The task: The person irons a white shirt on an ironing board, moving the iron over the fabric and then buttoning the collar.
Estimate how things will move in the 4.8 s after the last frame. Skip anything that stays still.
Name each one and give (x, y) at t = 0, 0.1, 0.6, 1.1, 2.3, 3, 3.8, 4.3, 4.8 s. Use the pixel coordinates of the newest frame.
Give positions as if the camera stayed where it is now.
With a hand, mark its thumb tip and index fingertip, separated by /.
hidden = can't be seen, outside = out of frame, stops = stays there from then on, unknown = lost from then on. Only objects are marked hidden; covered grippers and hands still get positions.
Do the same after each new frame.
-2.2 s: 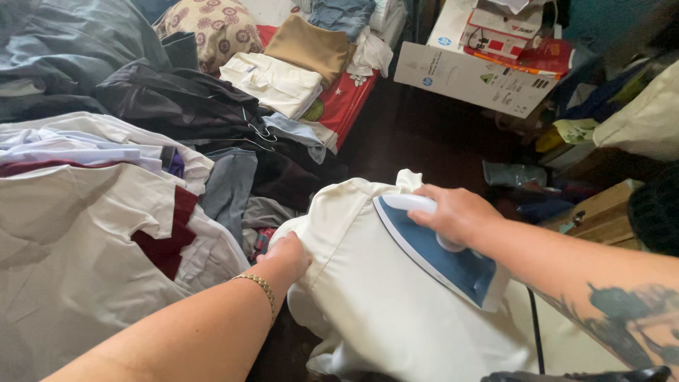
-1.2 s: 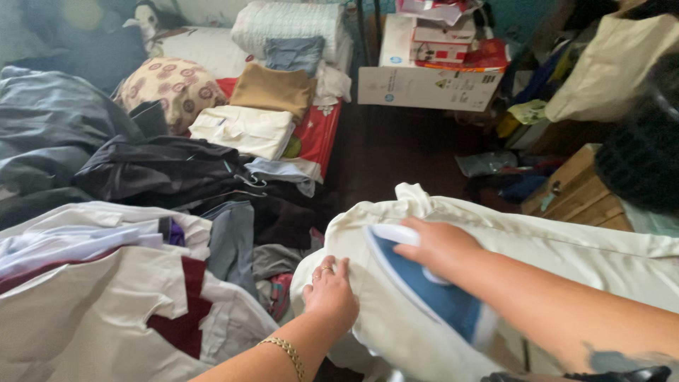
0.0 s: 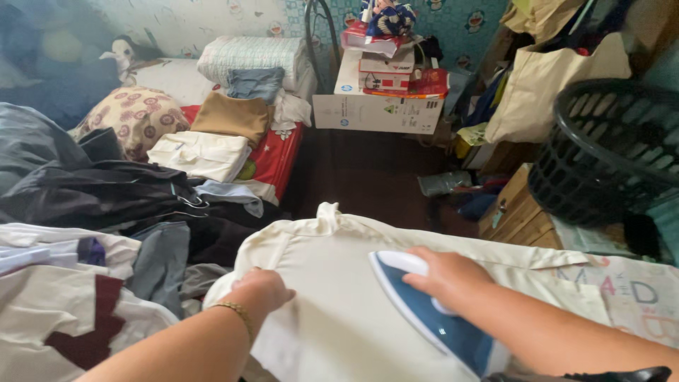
blue and white iron: (437, 313) (486, 308) (530, 297) (518, 286) outside outside outside stops
white short-sleeved shirt: (382, 308) (384, 303) (389, 306) (389, 302) (529, 295) (502, 290) (457, 318) (404, 305) (408, 296)
left hand: (294, 291)/(268, 284) (291, 290)/(261, 284) (294, 278)/(266, 283) (265, 294)/(281, 290) (658, 312)/(665, 296) (633, 309)/(632, 295) (391, 233)/(411, 219) (319, 218)/(308, 207) (277, 272)/(274, 257)
right hand: (407, 282)/(409, 251) (455, 281)/(454, 252) (498, 278)/(490, 253) (484, 267)/(476, 239) outside outside (541, 284)/(545, 268) (517, 265)/(528, 276) (571, 360)/(568, 355)

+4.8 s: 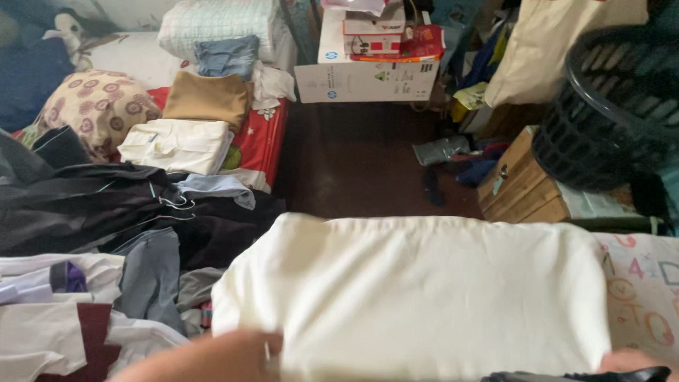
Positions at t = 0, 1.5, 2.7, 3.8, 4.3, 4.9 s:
white short-sleeved shirt: (419, 297) outside (387, 342) (404, 308) (422, 330) (418, 344)
left hand: (275, 295)/(271, 277) outside (240, 271)/(239, 276) (252, 220)/(243, 218) (367, 250)/(343, 222) outside
right hand: (588, 344)/(583, 336) outside (561, 312)/(538, 304) (609, 296)/(610, 306) (631, 326)/(643, 325) (628, 319)/(630, 325)

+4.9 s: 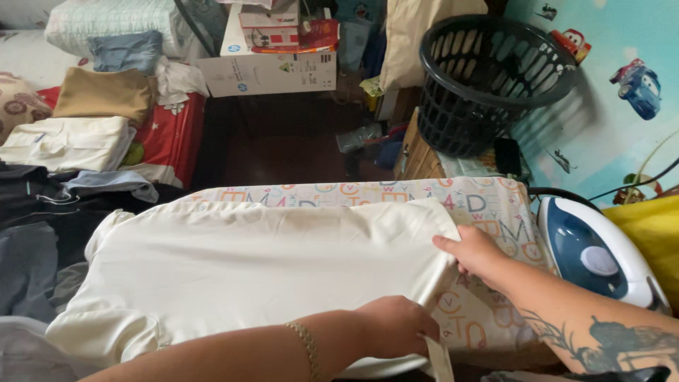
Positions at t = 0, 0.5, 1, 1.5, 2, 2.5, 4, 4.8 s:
blue and white iron: (594, 255) (594, 255) (594, 255) (594, 255) (594, 255) (594, 255) (412, 223) (217, 251)
white short-sleeved shirt: (265, 278) (342, 283) (371, 283) (373, 275) (354, 280) (277, 260) (260, 271) (296, 255)
left hand: (420, 360)/(429, 350) (376, 217)/(373, 201) (411, 208)/(401, 196) (425, 186)/(425, 186) (418, 222)/(434, 196) (422, 266)/(415, 236) (306, 233)/(293, 208) (152, 210)/(143, 200)
right hand: (435, 241)/(443, 248) (446, 251)/(453, 250) (459, 248)/(462, 250) (462, 295)/(470, 263) (470, 292)/(448, 260) (468, 258)/(460, 243) (380, 185)/(382, 166) (160, 226)/(177, 205)

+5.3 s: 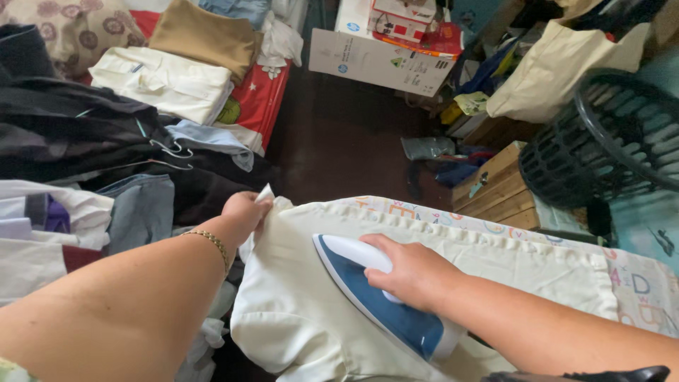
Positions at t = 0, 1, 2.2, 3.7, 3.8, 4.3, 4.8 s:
blue and white iron: (384, 295) (353, 282) (371, 371) outside (437, 375) (422, 380) (413, 342)
white short-sleeved shirt: (414, 292) (390, 299) (404, 287) (396, 290) (400, 290) (391, 288) (398, 285)
left hand: (271, 201)/(265, 200) (276, 249)/(283, 270) (286, 310)/(280, 285) (271, 288)/(270, 286) (275, 289)/(272, 287) (276, 294)/(271, 290) (276, 294)/(272, 294)
right hand: (369, 277)/(365, 242) (315, 228)/(331, 206) (327, 304)/(330, 271) (349, 301)/(351, 267) (348, 299)/(349, 264) (345, 293)/(347, 258) (365, 276)/(362, 243)

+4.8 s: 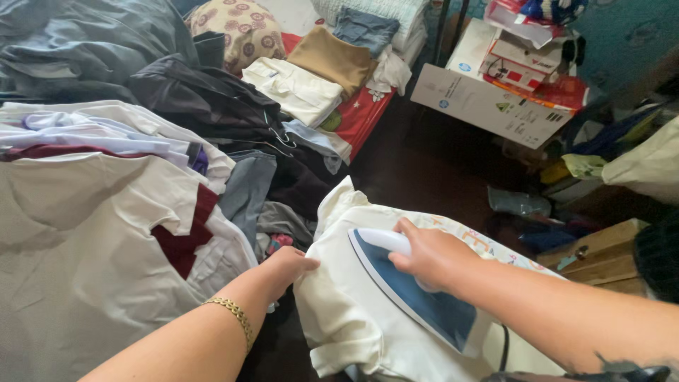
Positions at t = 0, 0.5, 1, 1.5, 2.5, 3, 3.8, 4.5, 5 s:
blue and white iron: (416, 289) (372, 249) (459, 289) (426, 270) (450, 306) (457, 317) outside (421, 335) (386, 297)
white short-sleeved shirt: (424, 297) (407, 302) (435, 305) (421, 304) (449, 305) (470, 306) (471, 319) (449, 300) (456, 300)
left hand: (316, 267)/(313, 268) (325, 264)/(322, 259) (339, 254)/(340, 224) (337, 288)/(341, 264) (334, 283)/(335, 272) (338, 282)/(341, 267) (315, 297)/(321, 259) (312, 268)/(297, 246) (315, 272)/(300, 270)
right hand: (394, 261)/(400, 236) (346, 220)/(358, 198) (439, 257)/(449, 237) (407, 234)/(419, 215) (428, 257)/(447, 241) (442, 285)/(454, 262) (442, 366)/(442, 329) (404, 311)/(409, 283) (361, 267)/(373, 244)

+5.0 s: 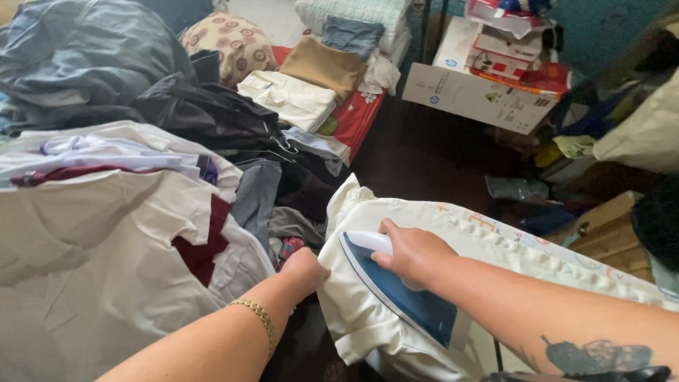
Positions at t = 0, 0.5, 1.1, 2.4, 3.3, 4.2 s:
blue and white iron: (403, 286) (403, 288) (499, 351) (467, 361) (503, 324) (528, 328)
white short-sleeved shirt: (467, 286) (469, 294) (486, 310) (498, 329) (472, 319) (485, 314)
left hand: (328, 273)/(313, 272) (339, 268)/(326, 270) (330, 265)/(313, 266) (325, 264)/(313, 256) (362, 252)/(360, 246) (360, 261)/(359, 252)
right hand: (376, 260)/(385, 237) (382, 263)/(390, 239) (478, 326)/(485, 300) (457, 335)/(471, 321) (483, 288)/(494, 263) (506, 281)/(519, 265)

